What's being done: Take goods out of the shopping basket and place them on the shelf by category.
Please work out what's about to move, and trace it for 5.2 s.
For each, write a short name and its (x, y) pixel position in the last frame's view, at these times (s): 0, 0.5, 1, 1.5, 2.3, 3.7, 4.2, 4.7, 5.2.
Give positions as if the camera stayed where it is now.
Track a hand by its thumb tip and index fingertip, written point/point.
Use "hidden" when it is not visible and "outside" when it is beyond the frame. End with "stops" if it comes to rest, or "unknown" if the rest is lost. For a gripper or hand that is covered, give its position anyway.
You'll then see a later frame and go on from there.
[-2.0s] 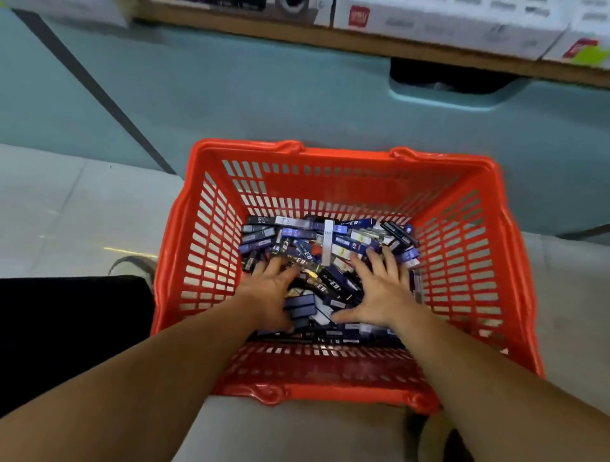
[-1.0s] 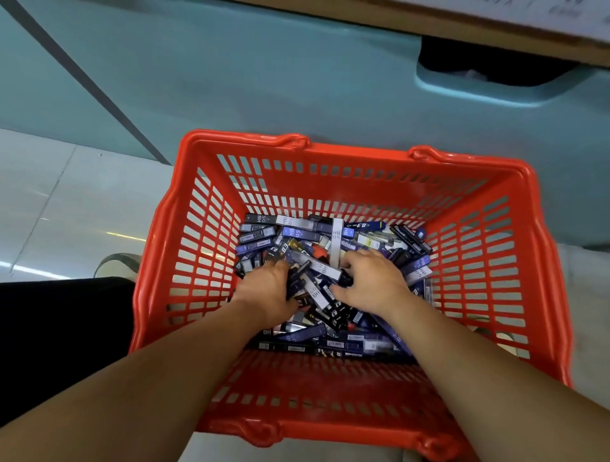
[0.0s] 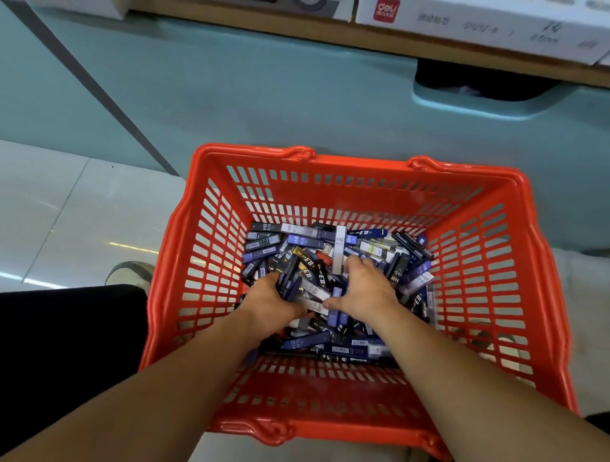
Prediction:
blue pencil lead case: hidden hidden (391, 202) hidden outside outside outside outside outside
blue pencil lead case: hidden hidden (302, 330) hidden (547, 10) (528, 4) outside outside outside
black HB pencil lead case: hidden hidden (354, 192) hidden hidden outside outside outside outside
blue pencil lead case: hidden hidden (328, 220) hidden outside outside outside outside outside
left hand: (309, 307)/(301, 291) (313, 297)/(305, 286) (387, 241)/(379, 232) unknown
right hand: (322, 302)/(345, 267) (344, 277)/(347, 274) (397, 190)/(387, 187) unknown

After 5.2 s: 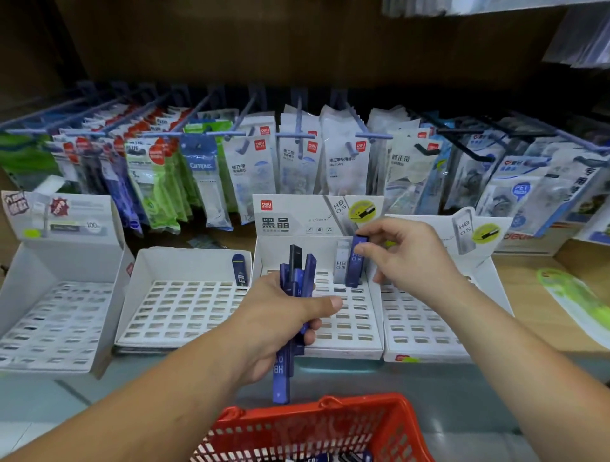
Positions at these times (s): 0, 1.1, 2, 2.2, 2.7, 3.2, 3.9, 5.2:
blue pencil lead case: (309, 276) (333, 283) (365, 254) (366, 253) (365, 266) (359, 268) (366, 272) hidden
blue pencil lead case: (281, 374) (281, 382) (279, 369) (276, 380) (286, 362) (298, 346) (323, 332) (365, 277)
black HB pencil lead case: (295, 264) (312, 261) (285, 256) (299, 262) (279, 250) (265, 246) (260, 235) (314, 277)
blue pencil lead case: (285, 280) (298, 280) (275, 274) (287, 279) (272, 270) (264, 263) (263, 253) (296, 293)
left hand: (347, 301)/(314, 293) (356, 292)/(338, 295) (315, 262)/(311, 281) (326, 273)/(313, 288) (309, 258)/(304, 274) (296, 243)/(295, 262) (292, 231)/(295, 246) (326, 310)/(317, 312)
right hand: (360, 247)/(357, 238) (336, 261)/(334, 253) (359, 247)/(357, 223) (367, 245)/(369, 225) (370, 260)/(373, 255) (359, 262)/(355, 247) (330, 343)/(326, 332) (372, 264)/(363, 248)

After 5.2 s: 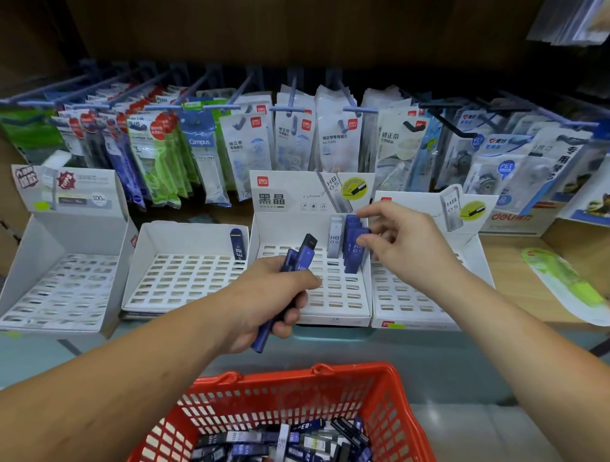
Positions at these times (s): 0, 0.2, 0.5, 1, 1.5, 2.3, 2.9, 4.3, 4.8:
blue pencil lead case: (303, 260) (311, 260) (319, 264) (345, 258) (362, 253) hidden hidden hidden hidden
blue pencil lead case: (264, 333) (269, 335) (271, 342) (284, 339) (270, 344) (298, 309) (356, 252) (356, 264) (356, 267)
black HB pencil lead case: (307, 249) (317, 245) (325, 246) (330, 242) (323, 264) (300, 225) (326, 236) (321, 263) (332, 261)
blue pencil lead case: (290, 263) (296, 263) (303, 266) (315, 259) (306, 273) (291, 245) (309, 256) (297, 273) (273, 248)
left hand: (317, 279)/(308, 280) (329, 277)/(316, 281) (338, 272)/(326, 282) (345, 257)/(340, 277) (327, 289)/(318, 290) (310, 230)/(313, 259) (329, 252)/(328, 270) (319, 276)/(306, 294) (289, 242)/(296, 264)
right hand: (362, 239)/(354, 223) (349, 240)/(347, 235) (352, 238)/(352, 240) (351, 238)/(356, 245) (365, 246)/(371, 235) (328, 261)/(345, 266) (358, 250)/(363, 248) (346, 257)/(344, 240) (328, 257)/(329, 249)

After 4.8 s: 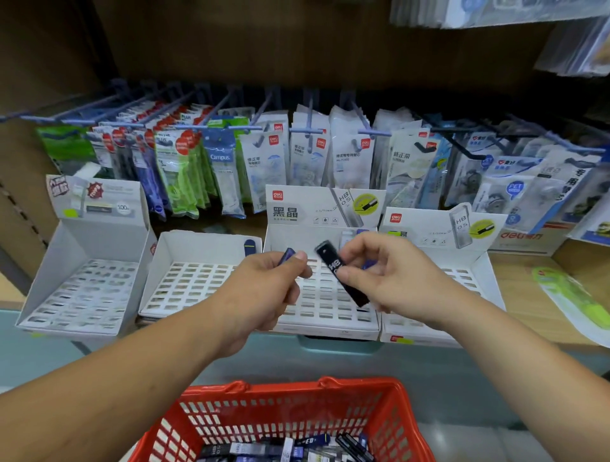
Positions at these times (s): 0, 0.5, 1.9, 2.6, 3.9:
black HB pencil lead case: (342, 273) (331, 240) stops
blue pencil lead case: (286, 259) (285, 284) (301, 273) (413, 246) (406, 266)
left hand: (302, 254)/(308, 276) (294, 261)/(306, 277) (297, 293)/(303, 283) (359, 280)/(355, 269) (370, 333)/(351, 301)
right hand: (339, 270)/(340, 262) (327, 224)/(324, 216) (327, 229)/(332, 231) (417, 250)/(407, 215) (399, 289)/(421, 277)

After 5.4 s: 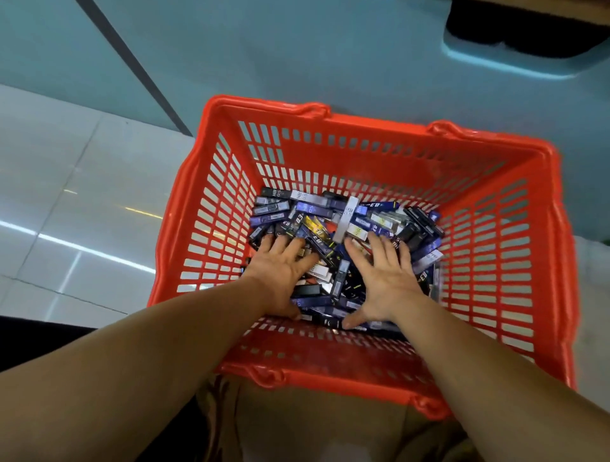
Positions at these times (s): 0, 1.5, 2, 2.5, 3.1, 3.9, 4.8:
blue pencil lead case: hidden (394, 227) (425, 234) outside hidden outside outside
black 2B pencil lead case: hidden (385, 225) (407, 201) (585, 21) hidden outside outside
black HB pencil lead case: hidden hidden (335, 193) hidden hidden outside outside
bunch of white and black pencil lead cases: hidden (312, 248) (325, 193) outside hidden outside outside
left hand: (305, 313)/(317, 251) (309, 257)/(313, 242) (344, 211)/(339, 205) unknown
right hand: (340, 323)/(351, 236) (385, 236)/(380, 224) (394, 186)/(392, 208) outside/(468, 60) unknown

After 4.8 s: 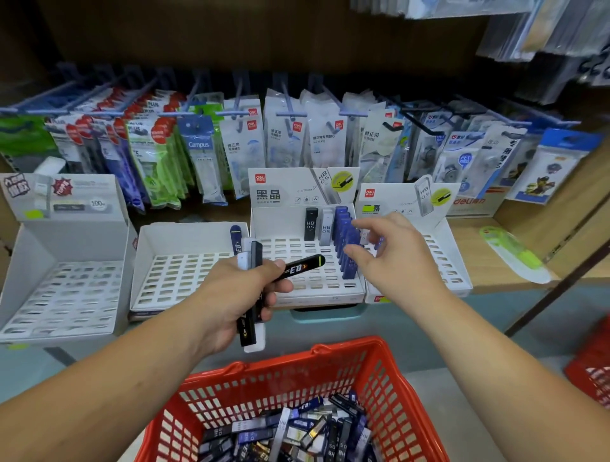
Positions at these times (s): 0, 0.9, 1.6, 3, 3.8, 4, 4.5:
black 2B pencil lead case: (300, 267) (142, 236) (149, 247) (156, 242) stops
black HB pencil lead case: (256, 259) (85, 285) (78, 278) (224, 250) (320, 218) (321, 217) (309, 228)
bunch of white and black pencil lead cases: (249, 300) (72, 333) (76, 323) (161, 279) (252, 267) (251, 273) (243, 279)
left hand: (283, 263)/(282, 269) (119, 281)/(109, 300) (120, 278)/(101, 282) (201, 238)/(197, 251) (272, 228)/(276, 249) (276, 236)/(274, 250) (272, 256)/(270, 262)
right hand: (348, 247)/(350, 229) (160, 220)/(155, 211) (157, 236)/(146, 237) (239, 243)/(241, 243) (318, 215)/(326, 198) (316, 215)/(315, 204) (321, 219)/(315, 213)

